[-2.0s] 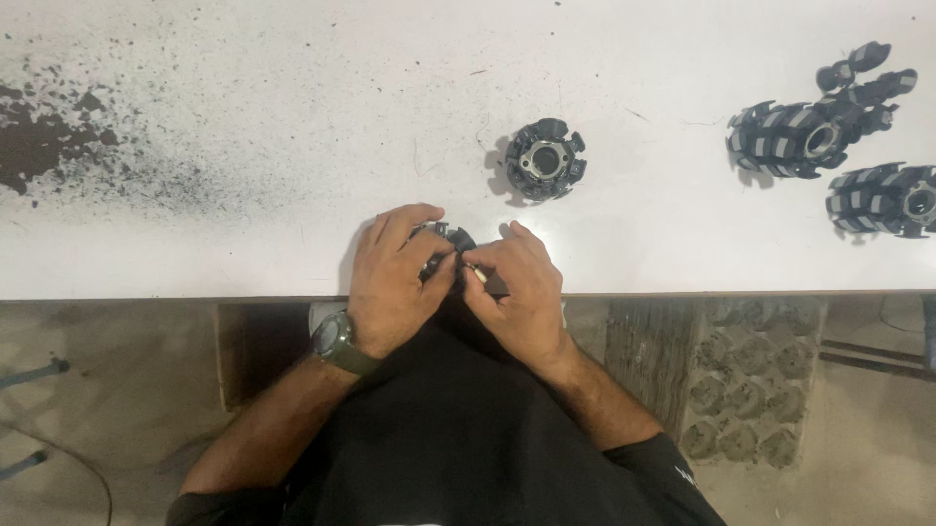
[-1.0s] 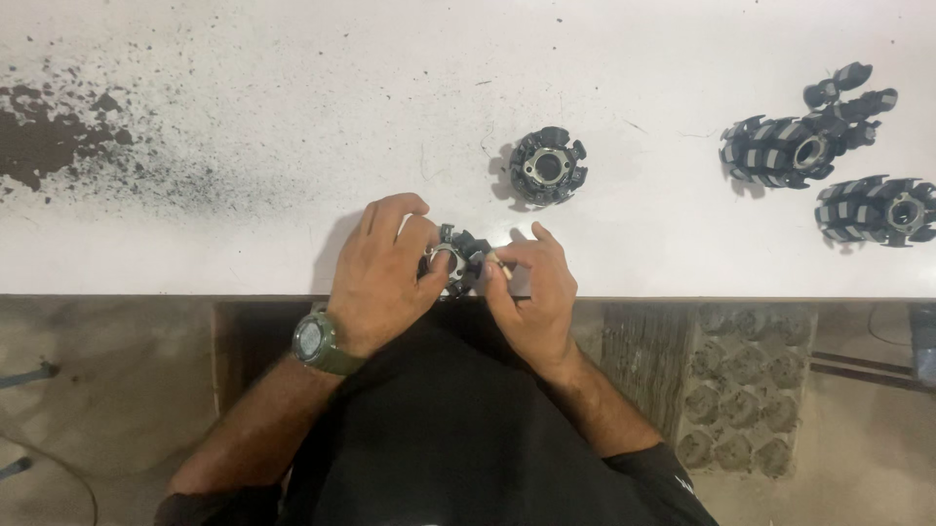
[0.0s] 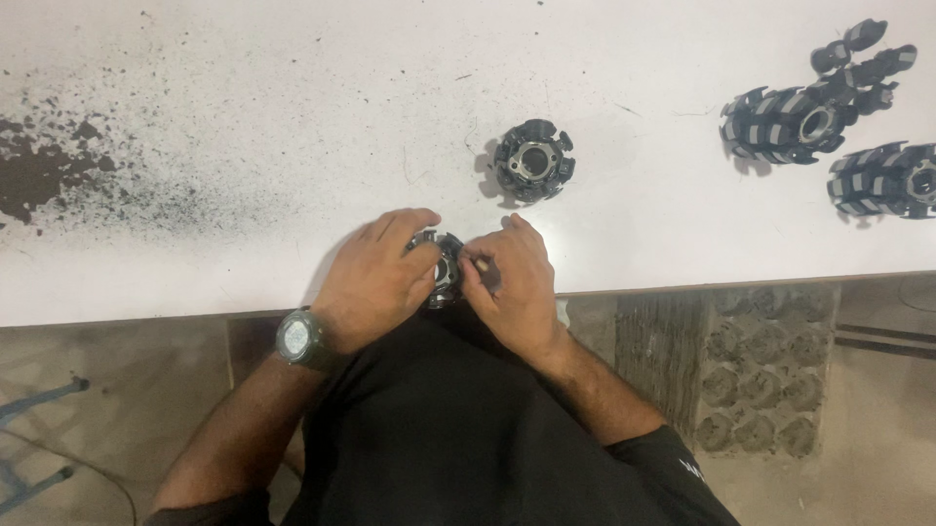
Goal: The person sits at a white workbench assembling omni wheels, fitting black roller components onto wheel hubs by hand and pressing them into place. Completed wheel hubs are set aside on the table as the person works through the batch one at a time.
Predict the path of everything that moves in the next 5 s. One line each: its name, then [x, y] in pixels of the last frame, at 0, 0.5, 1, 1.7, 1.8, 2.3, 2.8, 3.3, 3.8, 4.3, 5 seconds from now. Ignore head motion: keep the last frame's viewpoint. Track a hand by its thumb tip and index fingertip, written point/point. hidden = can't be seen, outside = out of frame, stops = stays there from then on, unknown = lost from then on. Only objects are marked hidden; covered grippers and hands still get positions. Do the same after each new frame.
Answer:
small blade with yellow taped grip: [477, 263] [471, 274] [468, 281] [475, 278] [473, 281] [470, 286] [467, 289] [486, 276] [670, 231] [772, 252] [682, 212]
black wheel hub with metal centre: [434, 267] [441, 271] [440, 273] [444, 272] [442, 270] [442, 273] [438, 274] [445, 271] [541, 149] [777, 152] [779, 167]
stack of black wheel hubs: [532, 161] [532, 161] [532, 161] [532, 161] [532, 161] [532, 161] [532, 161] [532, 161] [532, 161] [758, 178] [750, 183]
left hand: [429, 272]/[429, 258] [427, 258]/[431, 242] [422, 263]/[420, 252] [440, 284]/[442, 259] [437, 261]/[434, 243] [428, 265]/[429, 248] [423, 270]/[423, 253] [455, 286]/[426, 221] [563, 213]/[582, 102] [737, 235]/[842, 143] [206, 289]/[150, 238]
right hand: [466, 262]/[468, 252] [460, 273]/[463, 263] [457, 278]/[460, 269] [467, 277]/[473, 267] [466, 279]/[472, 272] [459, 281]/[464, 272] [458, 285]/[461, 277] [476, 270]/[483, 264] [668, 243]/[691, 239] [764, 270]/[788, 264] [684, 230]/[704, 223]

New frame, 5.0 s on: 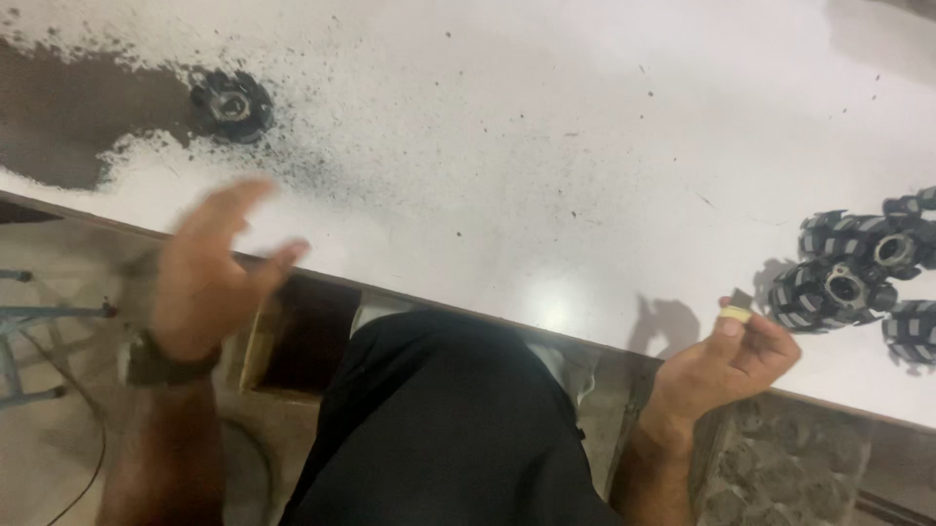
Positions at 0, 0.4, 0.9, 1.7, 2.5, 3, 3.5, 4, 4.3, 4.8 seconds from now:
small blade with yellow taped grip: [737, 307] [690, 304] [622, 298] [533, 305] [530, 305] [532, 307] [552, 302] [538, 297] [535, 295] [529, 309]
black wheel hub with metal centre: [231, 107] [331, 150] [496, 278] [498, 283] [500, 285] [500, 283] [501, 284] [497, 282] [494, 283] [501, 295]
left hand: [300, 245]/[272, 189] [371, 182]/[306, 61] [495, 323]/[530, 225] [500, 285]/[500, 272] [507, 289]/[504, 277] [499, 282]/[498, 275] [488, 267]/[482, 246] [490, 270]/[487, 254] [485, 271]/[491, 256] [490, 281]/[494, 263]
right hand: [736, 323]/[756, 322] [689, 319]/[710, 315] [624, 312]/[636, 303] [524, 301]/[534, 289] [523, 298]/[530, 289] [522, 301]/[530, 289] [540, 293]/[554, 285] [526, 288]/[536, 282] [525, 288]/[536, 281] [517, 305]/[527, 294]

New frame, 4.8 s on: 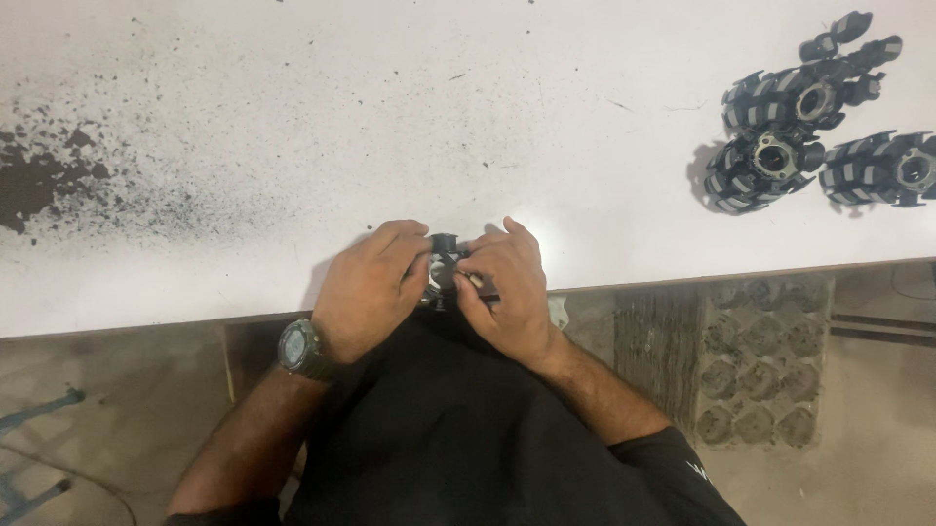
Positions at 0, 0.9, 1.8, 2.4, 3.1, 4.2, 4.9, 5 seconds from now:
small blade with yellow taped grip: [472, 278] [461, 283] [515, 229] [523, 198] [553, 177] [527, 206] [521, 253] [518, 268]
black wheel hub with metal centre: [440, 272] [440, 271] [567, 174] [577, 160] [625, 150] stops
black wheel hub with metal centre: hidden hidden hidden hidden hidden [280, 193] [463, 261] [462, 261]
left hand: [425, 261]/[423, 240] [425, 276]/[423, 262] [316, 266]/[317, 254] [349, 268]/[349, 258] [342, 335]/[339, 329] [320, 232]/[272, 129] [477, 288]/[475, 253] [470, 280]/[466, 248]
right hand: [459, 276]/[464, 264] [449, 275]/[451, 268] [522, 243]/[529, 232] [531, 209]/[528, 194] [557, 189]/[563, 170] [533, 218]/[538, 195] [520, 258]/[530, 241] [511, 269]/[521, 252]

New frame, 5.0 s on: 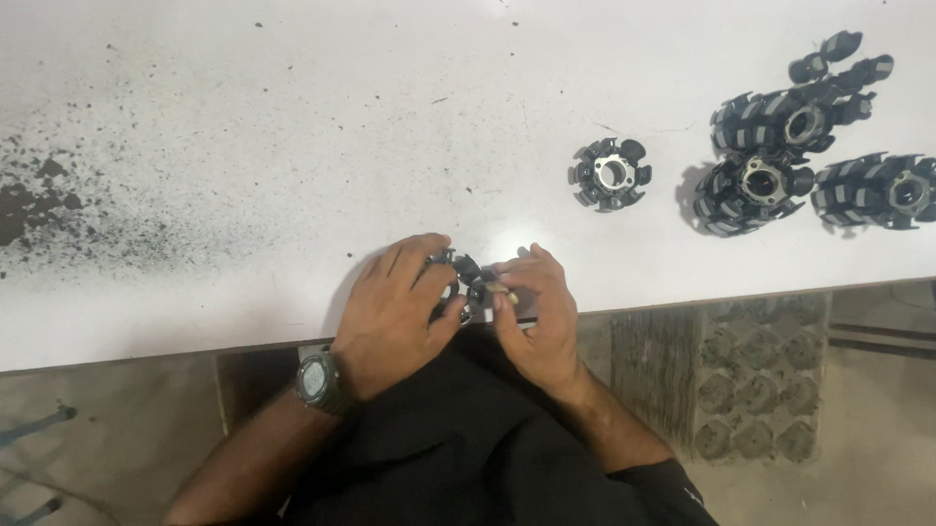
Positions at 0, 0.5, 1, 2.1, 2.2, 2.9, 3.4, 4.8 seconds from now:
small blade with yellow taped grip: [505, 292] [488, 305] [485, 302] [499, 298] [496, 295] [487, 292] [482, 304] [556, 245]
black wheel hub with metal centre: [448, 285] [446, 287] [446, 288] [451, 288] [449, 288] [447, 293] [453, 296] [545, 177]
left hand: [455, 305]/[451, 272] [446, 290]/[444, 275] [453, 293]/[451, 278] [445, 273]/[434, 242] [446, 271]/[440, 252] [444, 282]/[443, 259] [432, 288]/[432, 276] [166, 235]/outside
right hand: [497, 292]/[507, 276] [478, 299]/[482, 289] [476, 295]/[480, 286] [489, 294]/[493, 284] [488, 290]/[492, 279] [478, 286]/[481, 277] [470, 300]/[472, 290] [556, 252]/[569, 241]

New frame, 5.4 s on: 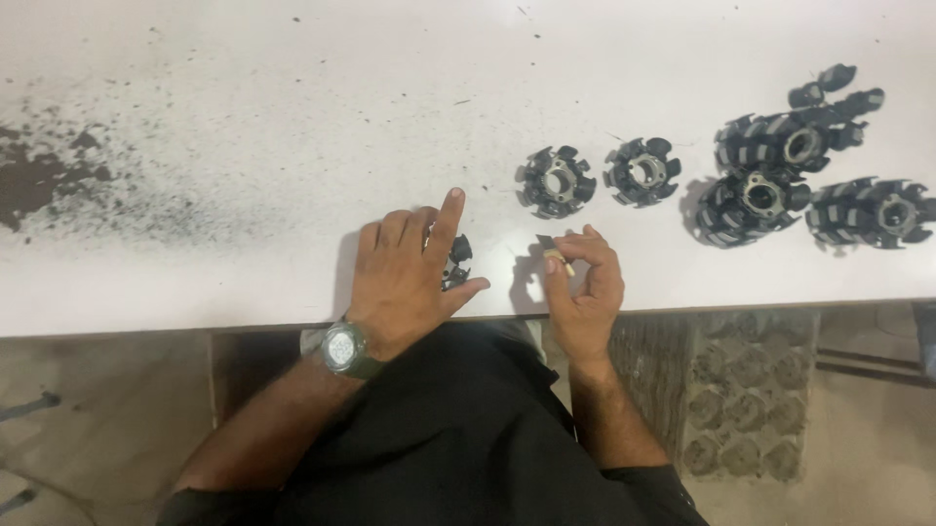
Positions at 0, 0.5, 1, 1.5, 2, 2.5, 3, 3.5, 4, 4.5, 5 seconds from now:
small blade with yellow taped grip: [553, 251] [497, 284] [485, 278] [481, 285] [478, 282] [479, 284] [479, 282] [486, 273] [483, 273] [475, 288] [474, 288]
black wheel hub with metal centre: [436, 256] [444, 263] [441, 266] [443, 269] [445, 269] [443, 268] [441, 268] [442, 269] [437, 272] [446, 277] [446, 279]
left hand: [476, 288]/[448, 192] [444, 270]/[447, 241] [435, 278]/[434, 253] [444, 273]/[444, 256] [451, 275]/[447, 263] [444, 268]/[439, 261] [431, 263]/[422, 252] [438, 269]/[430, 252] [422, 263]/[429, 245] [432, 263]/[432, 247] [431, 269]/[430, 247]
right hand: [550, 259]/[562, 249] [485, 285]/[492, 268] [476, 277]/[481, 265] [472, 284]/[476, 267] [471, 278]/[473, 264] [471, 282]/[473, 267] [474, 279]/[476, 264] [475, 267]/[481, 256] [472, 271]/[478, 258] [463, 284]/[468, 272] [462, 284]/[464, 272]

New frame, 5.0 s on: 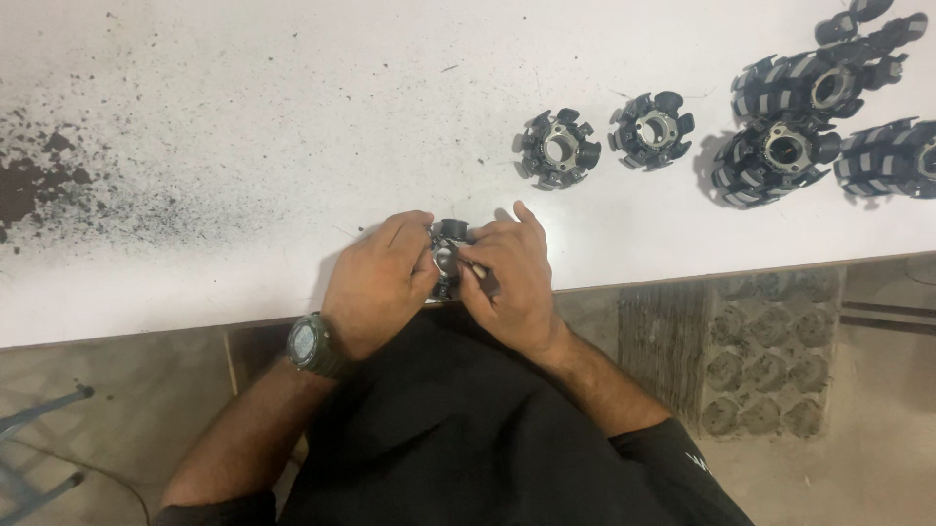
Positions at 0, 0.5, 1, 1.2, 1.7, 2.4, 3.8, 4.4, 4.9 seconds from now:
small blade with yellow taped grip: [475, 267] [478, 272] [475, 273] [474, 272] [591, 230] [677, 238] [710, 206] [658, 182] [549, 218]
black wheel hub with metal centre: [654, 129] [654, 129] [654, 129] [654, 129] [654, 129] [643, 149] [726, 90] stops
black wheel hub with metal centre: [559, 148] [559, 148] [559, 148] [559, 148] [559, 148] [645, 141] [740, 83] stops
black wheel hub with metal centre: [446, 260] [450, 259] [447, 259] [448, 260] [462, 255] [652, 126] [756, 77] stops
small black roller component: hidden hidden hidden hidden hidden hidden outside [210, 231] [461, 249]
left hand: [429, 251]/[427, 227] [435, 249]/[431, 237] [428, 255]/[427, 231] [430, 256]/[430, 233] [484, 300]/[481, 206] [626, 182]/[664, 91] [353, 343]/[320, 289] outside [485, 258]/[468, 229]
right hand: [464, 264]/[464, 252] [467, 266]/[471, 257] [463, 266]/[466, 254] [460, 263]/[460, 251] [588, 240]/[604, 228] [669, 243]/[696, 238] [706, 218]/[730, 215] [657, 196]/[679, 185] [567, 241]/[554, 222]

